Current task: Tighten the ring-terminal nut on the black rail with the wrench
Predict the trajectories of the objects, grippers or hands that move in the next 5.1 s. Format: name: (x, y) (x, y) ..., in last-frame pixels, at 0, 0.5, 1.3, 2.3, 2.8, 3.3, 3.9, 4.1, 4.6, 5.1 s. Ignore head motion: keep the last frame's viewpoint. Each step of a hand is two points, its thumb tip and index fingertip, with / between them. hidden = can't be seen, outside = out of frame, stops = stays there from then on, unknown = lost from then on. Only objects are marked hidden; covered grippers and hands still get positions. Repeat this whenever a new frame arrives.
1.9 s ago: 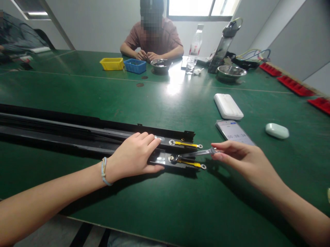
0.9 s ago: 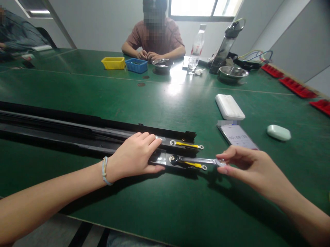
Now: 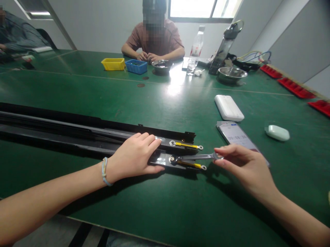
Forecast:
silver metal wrench: (198, 157) (198, 164) (197, 154) (200, 159) (199, 168) (197, 156) (197, 160) (197, 165) (198, 161) (197, 155)
right hand: (212, 160)/(214, 154) (212, 175)/(220, 171) (216, 152)/(207, 146) (217, 162)/(209, 157) (215, 179)/(209, 172) (214, 156)/(205, 148) (214, 162)/(207, 157) (213, 176)/(207, 169) (214, 166)/(206, 156) (214, 154)/(205, 145)

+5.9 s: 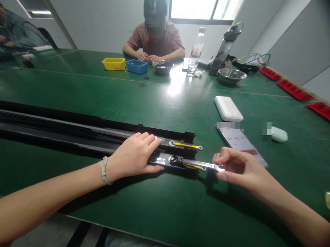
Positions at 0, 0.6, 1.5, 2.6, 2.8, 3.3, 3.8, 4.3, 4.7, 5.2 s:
silver metal wrench: (199, 164) (197, 158) (198, 165) (196, 156) (198, 160) (199, 165) (195, 155) (199, 160) (200, 169) (198, 155)
right hand: (216, 177)/(222, 169) (213, 162)/(213, 157) (213, 180)/(219, 172) (212, 158)/(209, 150) (214, 165)/(215, 160) (215, 177)/(219, 169) (212, 156)/(210, 148) (214, 168)/(217, 161) (215, 187)/(224, 178) (216, 157)/(211, 148)

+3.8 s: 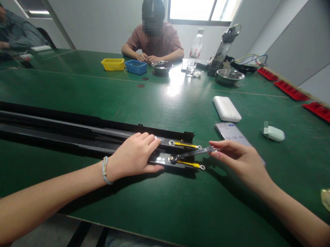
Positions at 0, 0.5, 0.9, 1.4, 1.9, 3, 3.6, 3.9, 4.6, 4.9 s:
silver metal wrench: (194, 153) (198, 157) (199, 165) (197, 152) (201, 155) (199, 152) (203, 160) (204, 164) (200, 152) (203, 157)
right hand: (210, 153)/(208, 146) (212, 164)/(215, 158) (213, 181)/(221, 173) (213, 153)/(209, 145) (219, 158)/(216, 154) (215, 151)/(210, 145) (219, 171)/(218, 164) (219, 180)/(222, 173) (216, 152)/(212, 145) (218, 161)/(216, 157)

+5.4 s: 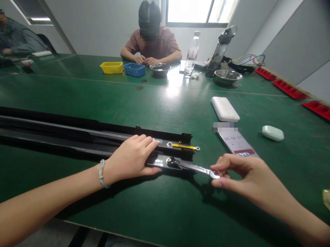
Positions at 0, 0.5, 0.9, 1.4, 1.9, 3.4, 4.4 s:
silver metal wrench: (195, 168) (193, 157) (193, 158) (195, 163) (191, 156) (193, 158) (193, 167)
right hand: (207, 181)/(215, 180) (207, 157)/(205, 150) (207, 157)/(205, 153) (208, 169)/(211, 166) (205, 155)/(203, 149) (207, 158)/(206, 153) (203, 182)/(213, 177)

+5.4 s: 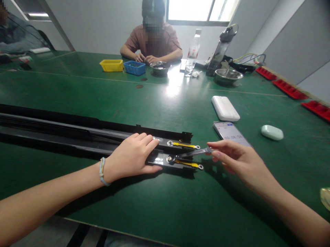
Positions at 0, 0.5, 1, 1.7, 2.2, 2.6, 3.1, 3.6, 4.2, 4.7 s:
silver metal wrench: (193, 154) (195, 158) (195, 163) (191, 152) (193, 163) (191, 153) (193, 155) (195, 164) (195, 161) (191, 152)
right hand: (210, 152)/(205, 147) (210, 162)/(212, 160) (209, 175)/(214, 169) (206, 152)/(205, 148) (206, 175)/(215, 168) (206, 153)/(204, 147) (208, 156)/(208, 152) (207, 178)/(214, 171) (207, 170)/(212, 165) (205, 151)/(204, 145)

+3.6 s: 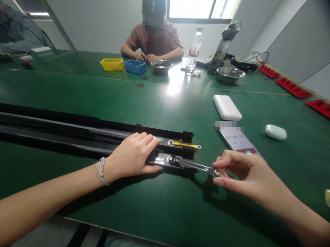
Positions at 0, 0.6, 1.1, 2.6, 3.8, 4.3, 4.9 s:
silver metal wrench: (197, 166) (197, 163) (193, 154) (196, 154) (199, 166) (196, 156) (200, 169)
right hand: (211, 182)/(218, 174) (211, 174)/(216, 168) (208, 153)/(207, 146) (211, 153)/(210, 147) (215, 181)/(224, 176) (211, 155)/(210, 150) (214, 181)/(224, 175)

